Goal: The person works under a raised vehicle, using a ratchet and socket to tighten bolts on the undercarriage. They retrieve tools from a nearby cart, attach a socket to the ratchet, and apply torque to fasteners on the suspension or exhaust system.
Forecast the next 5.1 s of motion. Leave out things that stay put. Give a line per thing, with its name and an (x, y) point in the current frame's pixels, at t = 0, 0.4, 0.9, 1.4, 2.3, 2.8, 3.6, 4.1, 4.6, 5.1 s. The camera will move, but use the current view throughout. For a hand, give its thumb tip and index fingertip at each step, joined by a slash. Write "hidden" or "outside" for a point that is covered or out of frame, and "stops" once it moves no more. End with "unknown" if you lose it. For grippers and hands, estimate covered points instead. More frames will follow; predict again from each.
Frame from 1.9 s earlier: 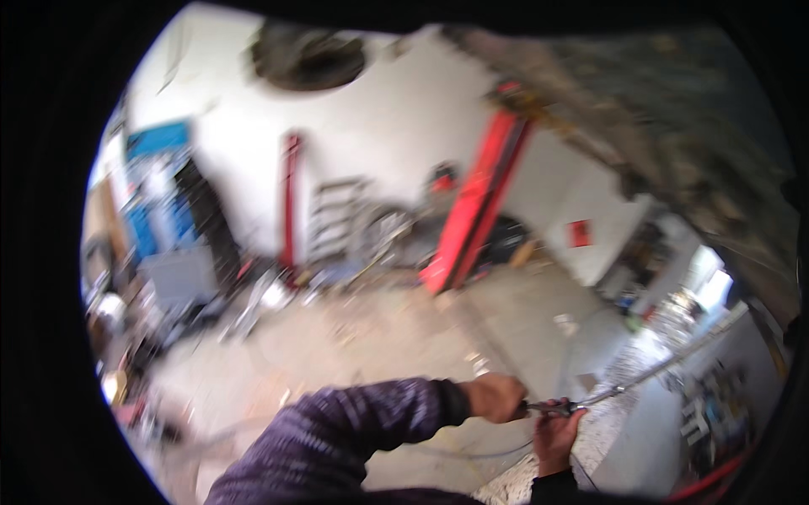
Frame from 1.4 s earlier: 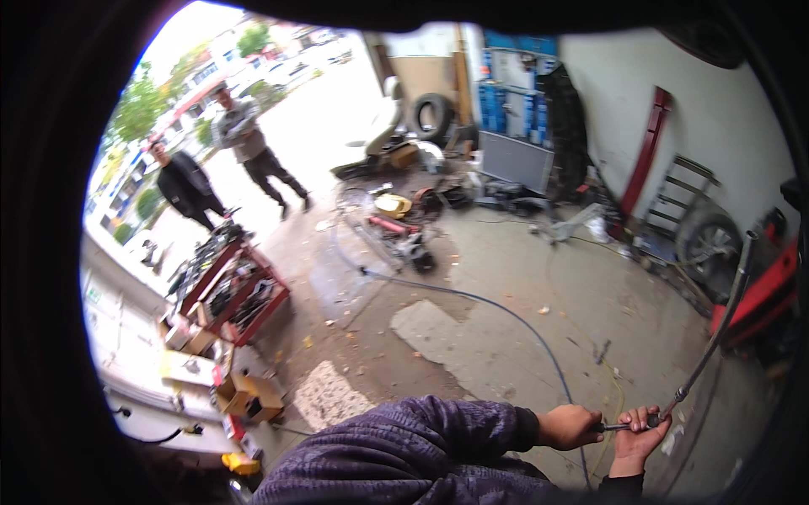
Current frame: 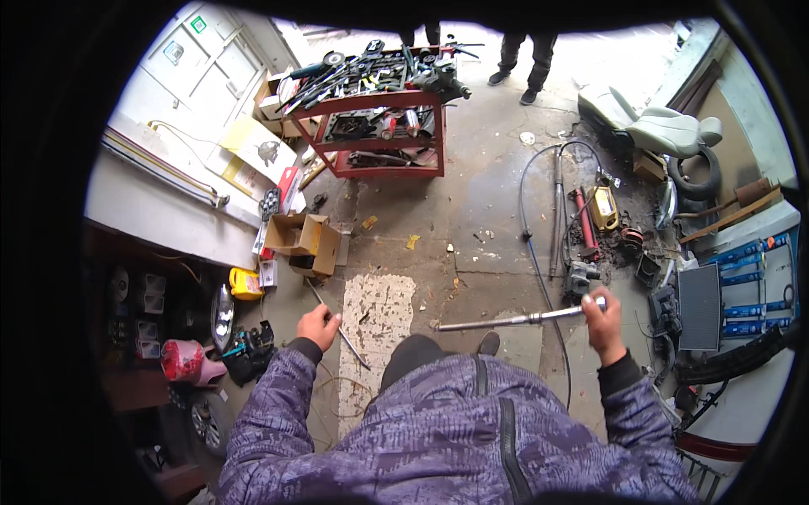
ratchet wrench with dark green handle: (599, 303) (472, 172) (430, 47) (431, 59) (415, 70) stops
long steel extension bar with socket: (512, 319) (429, 196) (366, 115) (385, 72) stops
left hand: (342, 313)/(332, 317) (423, 232)/(408, 228) (358, 145)/(353, 144) (382, 92)/(379, 92) (352, 140)/(354, 144) (360, 120)/(363, 125) (354, 131)/(358, 137) (355, 137)/(361, 144) (353, 141)/(358, 149) (350, 158)/(347, 170)
right hand: (582, 296)/(586, 306) (455, 175)/(468, 180) (426, 58)/(431, 64) (407, 83)/(405, 82) (460, 210)/(467, 220) (463, 162)/(469, 171) (469, 154)/(476, 164) (479, 160)/(482, 169) (426, 149)/(424, 158) (426, 133)/(433, 141)

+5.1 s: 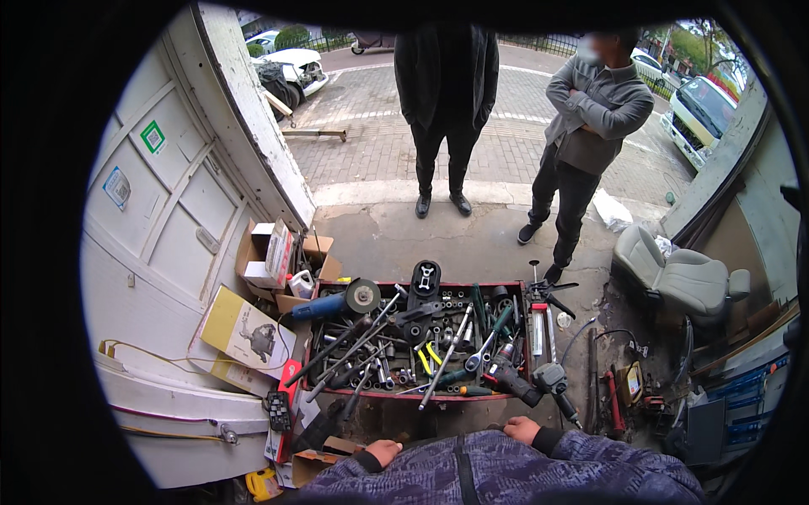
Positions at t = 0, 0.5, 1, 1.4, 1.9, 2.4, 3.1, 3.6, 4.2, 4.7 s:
long silver bolt: hidden hidden hidden hidden hidden hidden hidden hidden (386, 364) (382, 381)
left hand: (401, 445)/(396, 451) outside outside (400, 447)/(407, 441) (397, 436)/(392, 434) (376, 352)/(371, 346) (396, 349)/(379, 347) (391, 347)/(380, 349) (384, 370)/(388, 372) (388, 395)/(385, 389)
right hand: (499, 431)/(503, 431) (553, 483)/(538, 476) (527, 445)/(534, 435) (404, 463)/(404, 454) (397, 483)/(402, 475) (459, 418)/(462, 420) (432, 322)/(423, 311) (399, 331)/(400, 317) (419, 338)/(434, 336) (420, 338)/(434, 336)

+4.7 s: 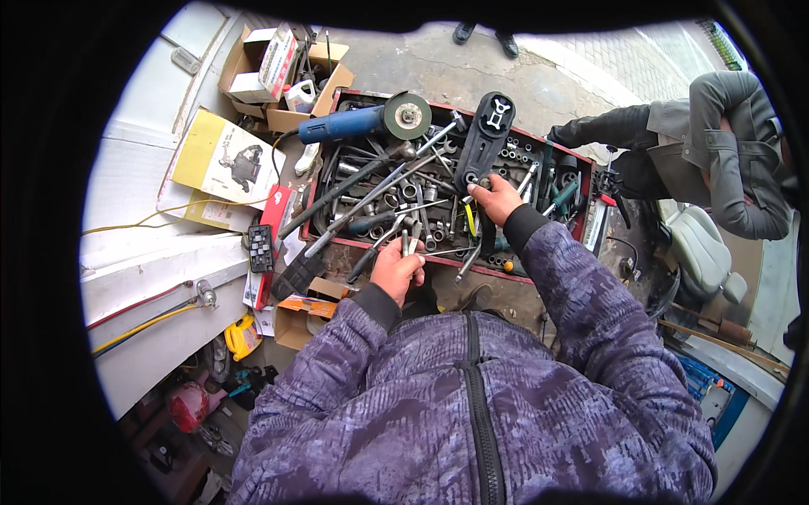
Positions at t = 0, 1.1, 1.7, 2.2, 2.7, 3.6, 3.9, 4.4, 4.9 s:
black engine torque mount: (484, 141) (496, 149) (496, 149) (488, 136) (614, 239) outside outside outside outside
curved black metal bracket: hidden (613, 427) (555, 368) (378, 283) (448, 268) (519, 490) (527, 482) (544, 500) outside
long silver bolt: (415, 237) (590, 357) (556, 320) (346, 240) (428, 209) (552, 471) (555, 465) (562, 492) outside
greenish steel bolt: (404, 242) (590, 351) (551, 315) (335, 242) (417, 209) (553, 467) (557, 462) (564, 490) outside
short hex-head bolt: hidden (624, 402) (561, 322) hidden hidden hidden hidden hidden hidden
left hand: (421, 258)/(417, 249) (595, 372)/(588, 370) (565, 333)/(567, 324) (353, 234)/(366, 227) (440, 215)/(452, 212) (549, 475)/(545, 471) (552, 471)/(547, 468) (558, 496)/(555, 494) outside
right hand: (467, 187)/(480, 187) (625, 414)/(614, 401) (584, 356)/(574, 348) (450, 171)/(479, 175) (593, 309)/(575, 277) outside outside outside outside

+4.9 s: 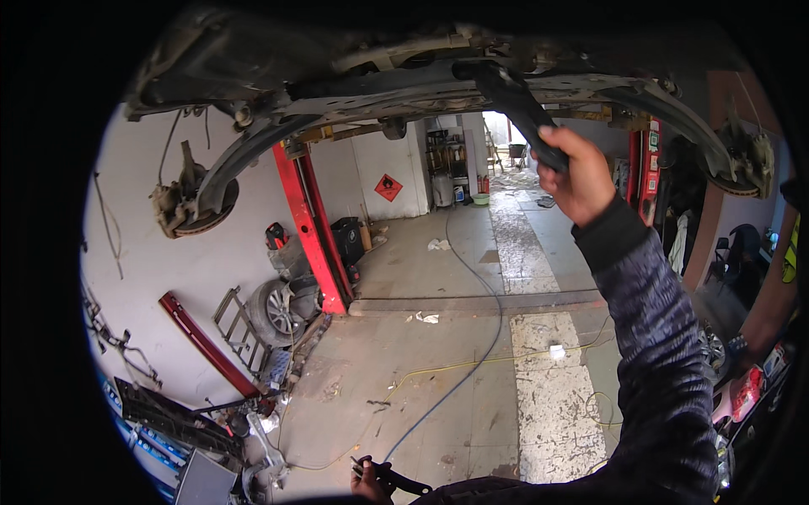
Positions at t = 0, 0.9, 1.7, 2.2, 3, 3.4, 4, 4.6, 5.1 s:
black engine torque mount: (516, 109) (488, 67) stops
curved black metal bracket: (407, 484) (400, 370) (408, 330) (454, 256) (508, 76) (528, 67) (527, 60) stops
long silver bolt: (358, 465) (384, 337) (397, 301) (449, 259) (499, 131) (512, 95) (500, 85) stops
greenish steel bolt: (355, 471) hidden hidden hidden (490, 140) hidden hidden hidden hidden
short hex-head bolt: hidden hidden hidden (450, 257) (524, 54) (535, 52) (539, 44) (539, 44) (528, 42)
left hand: (365, 460)/(369, 458) (391, 337)/(396, 341) (403, 303)/(410, 302) (455, 267)/(465, 224) (499, 132)/(523, 140) (504, 85)/(540, 95) (501, 72)/(519, 73) (498, 72)/(521, 76) (498, 72)/(517, 82)
right hand: (545, 130)/(543, 142) (532, 46)/(515, 52) (508, 61)/(514, 71) (447, 265)/(453, 249) (522, 65)/(530, 48) (531, 57)/(538, 41) (529, 51)/(547, 58) (543, 46)/(542, 58) (524, 48)/(537, 61)

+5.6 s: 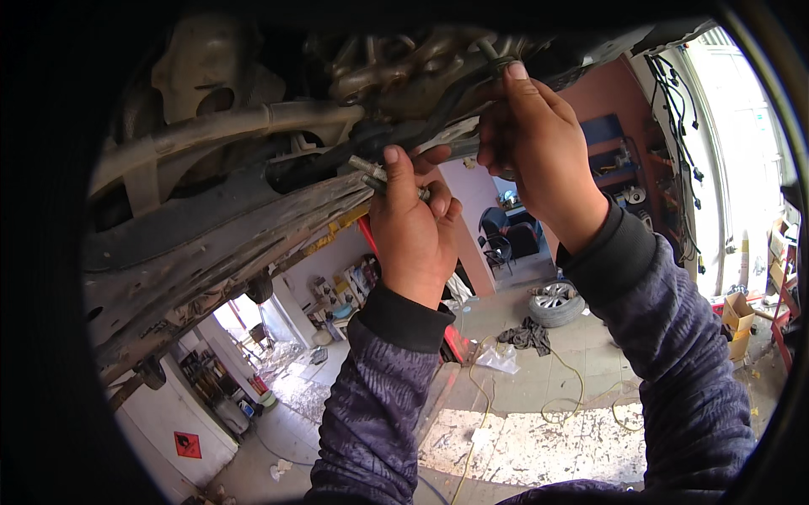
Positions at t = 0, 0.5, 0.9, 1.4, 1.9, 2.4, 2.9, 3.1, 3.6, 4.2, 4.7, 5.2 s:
long silver bolt: (379, 174) (442, 308) (477, 368) (368, 264) (312, 269) (321, 230) (315, 218) (313, 221) (314, 221) (305, 219) (299, 207) (303, 209)
greenish steel bolt: (375, 186) (451, 334) (474, 391) (446, 493) (304, 377) (313, 261) (307, 247) (304, 251) (305, 250) (296, 254) (283, 238) (296, 237)
left hand: (388, 148)/(422, 154) (427, 284)/(473, 275) (445, 350)/(494, 339) (431, 481)/(449, 481) (317, 371)/(337, 362) (327, 244)/(347, 246) (322, 229)/(338, 231) (320, 231)/(337, 235) (322, 232)/(338, 235) (311, 232)/(325, 233) (300, 210)/(315, 202) (310, 215)/(323, 221)
right hand: (505, 73)/(488, 100) (477, 333)/(469, 316) (496, 382)/(489, 382) (378, 286)/(381, 280) (321, 300)/(331, 286) (386, 171)/(373, 145) (353, 140)/(347, 129) (339, 135)/(335, 125) (347, 125)/(343, 111) (353, 119)/(347, 103) (352, 122)/(350, 107) (347, 125)/(341, 112)

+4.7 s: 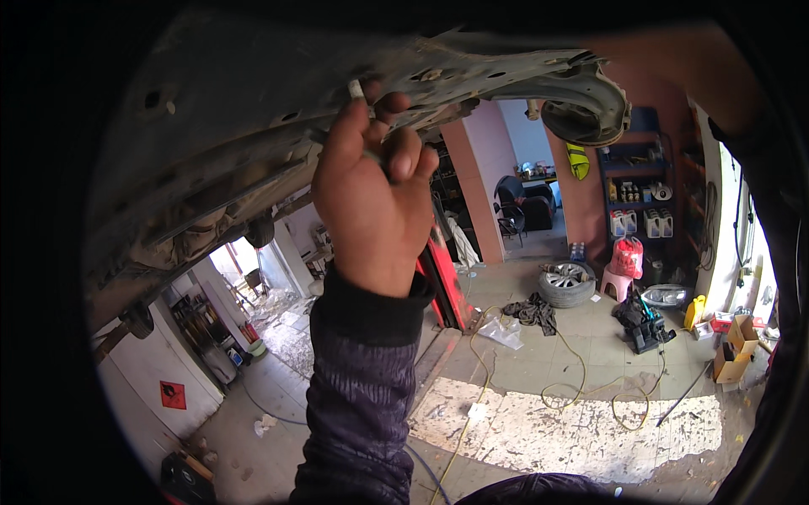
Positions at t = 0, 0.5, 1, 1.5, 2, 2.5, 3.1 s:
black engine torque mount: hidden (459, 23) (418, 17) (423, 12) (421, 6) outside outside
greenish steel bolt: (321, 138) (340, 141) (330, 151) (328, 156) (335, 154) (343, 153) (362, 160)
left hand: (359, 96)/(383, 91) (371, 108)/(384, 125) (368, 102)/(376, 121) (349, 113)/(379, 116) (358, 106)/(396, 116) (368, 106)/(373, 127) (332, 113)/(385, 104)
right hand: outside outside outside outside outside (544, 399)/(542, 388) (675, 151)/(677, 91)

